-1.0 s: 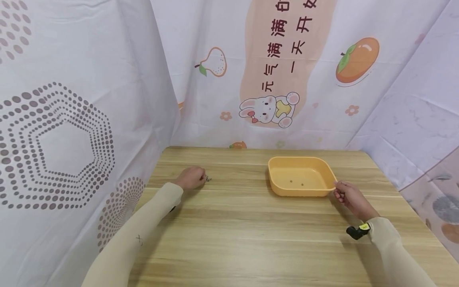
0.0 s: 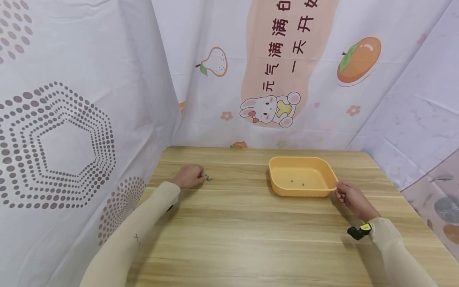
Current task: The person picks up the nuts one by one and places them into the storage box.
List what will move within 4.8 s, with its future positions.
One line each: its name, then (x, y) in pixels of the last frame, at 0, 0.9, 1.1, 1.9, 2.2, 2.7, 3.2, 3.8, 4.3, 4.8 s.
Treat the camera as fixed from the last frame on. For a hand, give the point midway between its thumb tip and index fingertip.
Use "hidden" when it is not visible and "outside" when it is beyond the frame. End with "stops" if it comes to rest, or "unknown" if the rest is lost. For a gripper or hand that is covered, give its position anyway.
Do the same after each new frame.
small metal nut: (204, 176) (206, 174) (207, 173) (212, 173) (214, 171) (219, 171) (225, 170) (231, 169) (236, 169) (244, 169)
left hand: (200, 180) (201, 177) (203, 177) (210, 174) (211, 173) (215, 172) (222, 171) (228, 170) (233, 170) (240, 169)

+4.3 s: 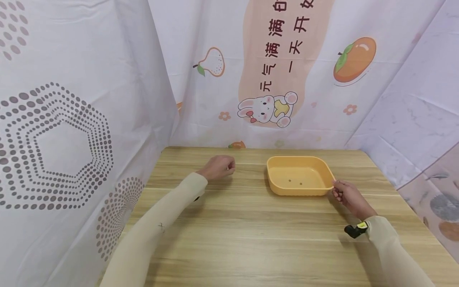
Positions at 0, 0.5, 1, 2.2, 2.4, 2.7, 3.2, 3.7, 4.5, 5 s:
small metal nut: (234, 169) (241, 169) (246, 168) (263, 172) (265, 173) (268, 174) (269, 175) (272, 176) (300, 185) (300, 185)
left hand: (231, 170) (238, 169) (243, 168) (261, 174) (263, 175) (265, 175) (267, 178) (269, 178) (271, 179) (260, 177)

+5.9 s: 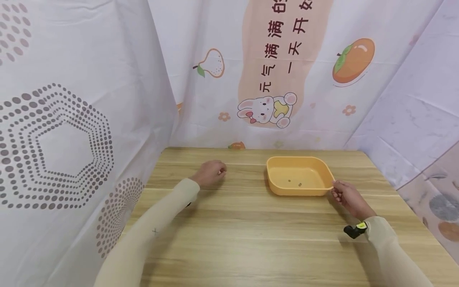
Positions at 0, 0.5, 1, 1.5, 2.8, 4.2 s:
left hand: (223, 174) (205, 176) (202, 179) (202, 178) (198, 178) (199, 175)

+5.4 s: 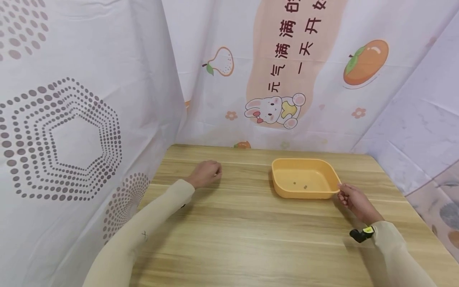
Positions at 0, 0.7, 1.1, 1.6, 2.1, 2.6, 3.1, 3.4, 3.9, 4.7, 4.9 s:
small metal nut: (220, 174) (230, 174) (234, 173) (239, 173) (244, 173) (249, 174) (255, 174) (259, 174) (266, 175) (273, 178) (274, 179)
left hand: (217, 174) (227, 175) (231, 175) (236, 175) (241, 175) (246, 175) (252, 176) (256, 176) (263, 178) (271, 181) (273, 181)

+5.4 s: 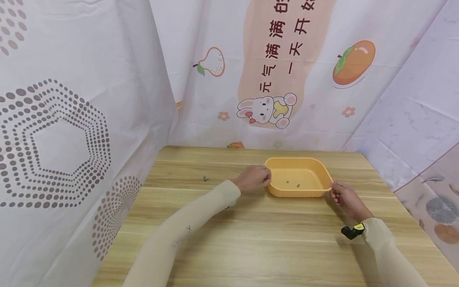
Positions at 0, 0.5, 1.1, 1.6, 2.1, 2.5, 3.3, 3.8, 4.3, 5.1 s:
small metal nut: (270, 179) (271, 178) (296, 184) (320, 188) stops
left hand: (268, 181) (269, 182) (266, 181) (252, 179) (243, 177) (232, 179) (208, 178) (202, 183) stops

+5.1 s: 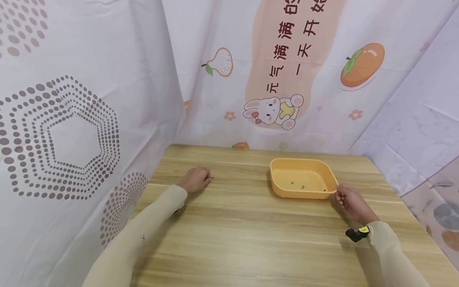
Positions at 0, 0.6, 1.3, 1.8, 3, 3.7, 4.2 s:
small metal nut: (210, 178) (210, 178) (210, 177) (213, 175) (221, 174) (225, 173) (229, 173)
left hand: (207, 181) (206, 180) (207, 179) (210, 177) (218, 175) (222, 174) (226, 174)

